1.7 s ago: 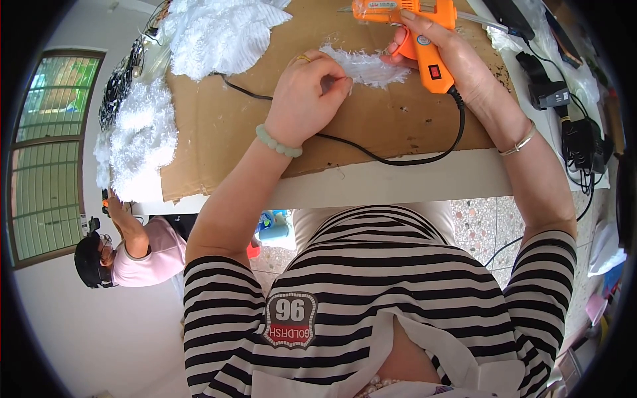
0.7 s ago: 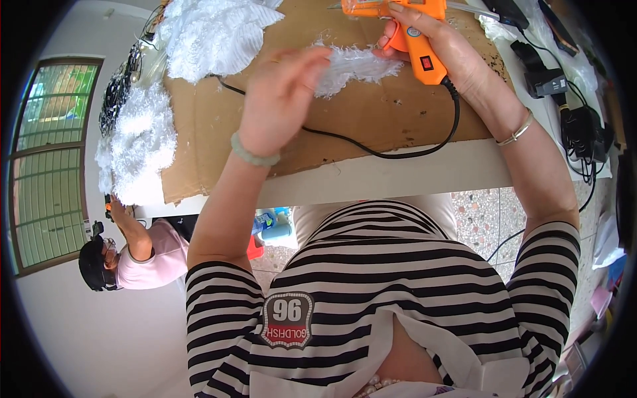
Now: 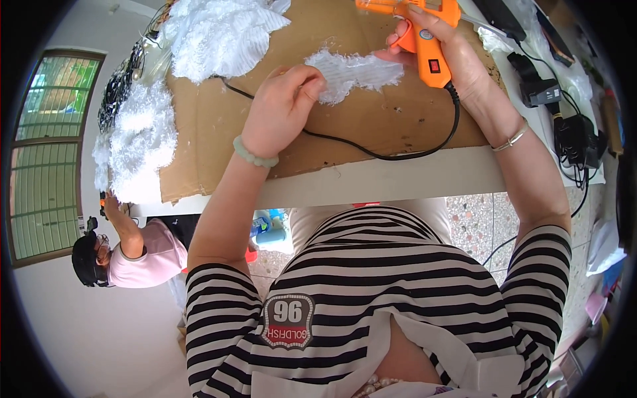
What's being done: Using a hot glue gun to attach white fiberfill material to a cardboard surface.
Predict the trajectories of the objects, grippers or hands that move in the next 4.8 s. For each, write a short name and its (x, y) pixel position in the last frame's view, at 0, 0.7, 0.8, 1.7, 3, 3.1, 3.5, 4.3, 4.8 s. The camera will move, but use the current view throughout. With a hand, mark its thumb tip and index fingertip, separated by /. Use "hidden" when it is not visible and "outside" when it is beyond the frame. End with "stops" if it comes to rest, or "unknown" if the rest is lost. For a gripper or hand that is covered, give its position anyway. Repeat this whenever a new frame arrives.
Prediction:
orange hot glue gun: (423, 25) (478, 90) (476, 95) (458, 84) (461, 97) (456, 96) (443, 96) (475, 89) (485, 57)
white fuzzy fabric piece: (353, 73) (370, 71) (371, 70) (382, 73) (382, 74) (381, 74) (375, 72) (370, 74) (364, 68)
left hand: (324, 87)/(319, 85) (367, 70)/(369, 58) (368, 70)/(370, 58) (367, 74)/(368, 73) (356, 69)/(375, 67) (355, 71)/(369, 71) (356, 69)/(368, 68) (350, 63)/(373, 62) (350, 68)/(350, 61)
right hand: (414, 7)/(395, 18) (472, 86)/(457, 87) (469, 99)/(457, 96) (441, 91)/(443, 84) (445, 110)/(448, 112) (440, 110)/(443, 114) (427, 109)/(433, 117) (463, 101)/(460, 105) (488, 46)/(463, 64)

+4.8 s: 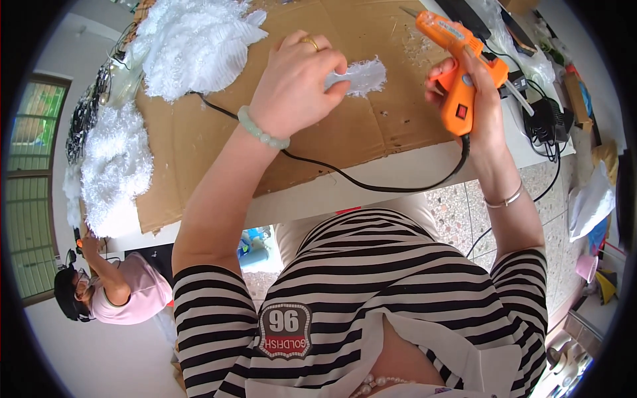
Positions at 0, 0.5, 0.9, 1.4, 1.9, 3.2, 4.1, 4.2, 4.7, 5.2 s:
orange hot glue gun: (466, 62) (426, 25) (412, 34) (411, 35) (413, 33) (423, 31) stops
white fuzzy fabric piece: (354, 78) (361, 77) (353, 77) (350, 78) (345, 72) (339, 77) (327, 81) (315, 84) (318, 81) (298, 84)
left hand: (338, 78)/(338, 71) (347, 96)/(348, 94) (338, 87)/(337, 87) (346, 84)/(350, 73) (342, 78)/(340, 72) (336, 67)/(341, 62) (313, 73)/(331, 68) (305, 72)/(328, 69) (295, 83)/(323, 77) (285, 89)/(296, 80)
right hand: (468, 52)/(445, 69) (418, 6)/(407, 20) (398, 21)/(390, 36) (398, 20)/(384, 36) (397, 18)/(385, 37) (413, 16)/(398, 8) (413, 16)/(401, 12) stops

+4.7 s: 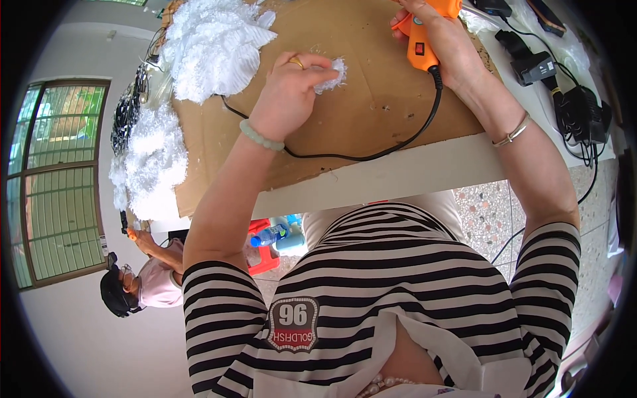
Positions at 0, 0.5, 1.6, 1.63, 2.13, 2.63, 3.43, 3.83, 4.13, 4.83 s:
orange hot glue gun: (423, 14) (426, 15) (421, 12) (421, 12) (428, 11) (427, 11) (427, 10) (432, 15) (436, 13) (421, 14)
white fuzzy fabric piece: (325, 79) (307, 83) (297, 85) (295, 86) (290, 86) (295, 84) (156, 122) (152, 157) hidden hidden
left hand: (304, 82)/(331, 74) (295, 88)/(304, 79) (296, 81)/(297, 71) (291, 78)/(293, 69) (274, 94)/(261, 71) (268, 73)/(266, 59) (144, 136)/(140, 134) (143, 165)/(143, 167) (180, 110)/(180, 114) (245, 68)/(241, 64)
right hand: outside outside outside outside/(396, 3) (412, 1)/(400, 7) (412, 1)/(402, 11) outside/(407, 5) (427, 5)/(417, 14) (429, 5)/(417, 11) (411, 6)/(403, 17)

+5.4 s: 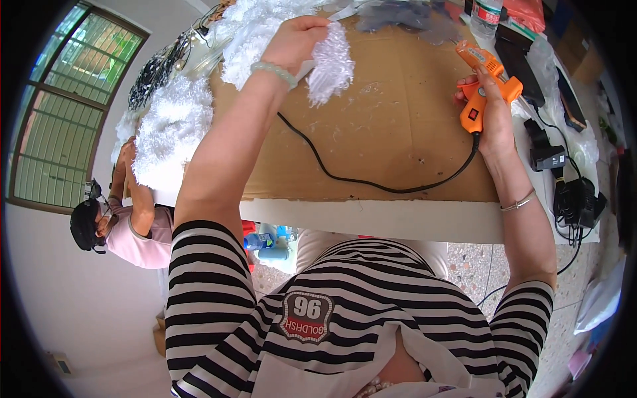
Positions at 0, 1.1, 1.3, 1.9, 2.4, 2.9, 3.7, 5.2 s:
white fuzzy fabric piece: (330, 64) (383, 118) (397, 116) (384, 114) stops
clear plastic cutout: hidden hidden hidden hidden hidden (435, 21) (432, 59) (432, 59)
clear plastic cutout: hidden hidden hidden hidden hidden hidden (413, 41) (344, 88)
left hand: (330, 29)/(334, 26) (348, 106)/(358, 97) (390, 115)/(401, 108) (382, 41)/(376, 40) (421, 38)/(429, 34) (424, 24)/(426, 23) (411, 44)/(412, 42) (345, 26)/(355, 17)
right hand: (483, 71)/(468, 72) (488, 72)/(473, 77) (488, 72)/(468, 76) (482, 77)/(471, 80) (485, 76)/(473, 78) (469, 74)/(461, 74) (469, 75)/(461, 71) (480, 70)/(470, 75)

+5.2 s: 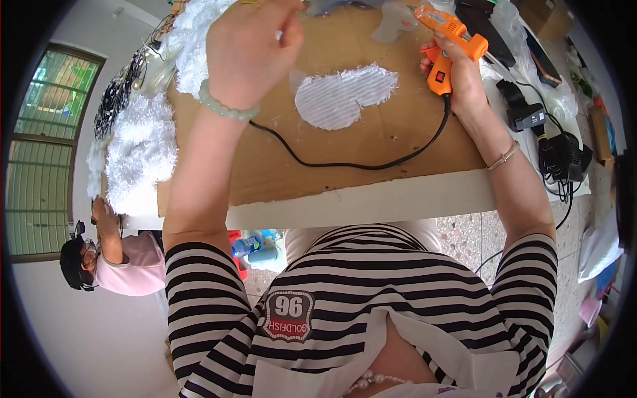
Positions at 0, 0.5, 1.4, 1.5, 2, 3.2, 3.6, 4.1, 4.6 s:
orange hot glue gun: (451, 40) (448, 45) (447, 48) (447, 48) (445, 49) (449, 51) (448, 51) (445, 48) (420, 59)
clear plastic cutout: (296, 78) (327, 72) hidden hidden hidden hidden hidden hidden hidden
left hand: (287, 12)/(296, 1) (344, 61)/(342, 57) (324, 64)/(327, 60) (330, 71)/(334, 70) (348, 116)/(350, 106) (337, 120)/(337, 115) (338, 123)/(341, 114) (340, 130)/(348, 114) (354, 138)/(353, 123)
right hand: (440, 35)/(430, 42) (436, 37)/(424, 44) (435, 39)/(427, 35) (435, 39)/(427, 35) (433, 40)/(422, 50) (437, 43)/(430, 42) (437, 43)/(427, 53) (439, 42)/(427, 51) (422, 58)/(412, 72)

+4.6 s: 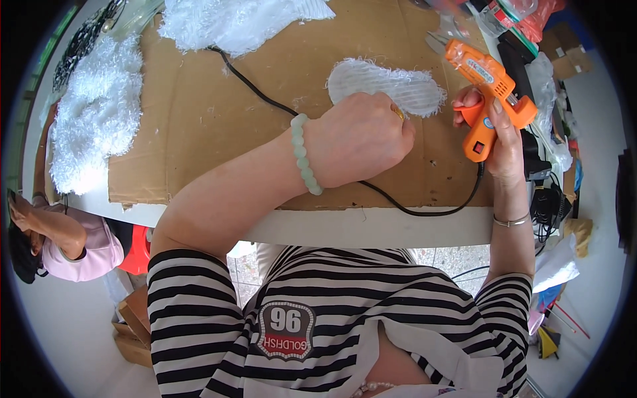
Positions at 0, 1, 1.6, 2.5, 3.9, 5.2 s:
orange hot glue gun: (492, 97) (490, 116) (478, 110) (498, 111) (456, 97) (451, 95)
white fuzzy fabric piece: (386, 87) (384, 86) (380, 85) (383, 86) (369, 84) (367, 84)
left hand: (387, 144)/(390, 128) (382, 139)/(382, 128) (385, 144)/(390, 124) (379, 140)/(376, 136) (382, 142)/(378, 138) (388, 143)/(393, 133)
right hand: (499, 100)/(472, 101) (482, 115)/(472, 118) (466, 114)/(465, 117) (491, 113)/(484, 124) (439, 107)/(440, 108) (434, 107)/(435, 100)

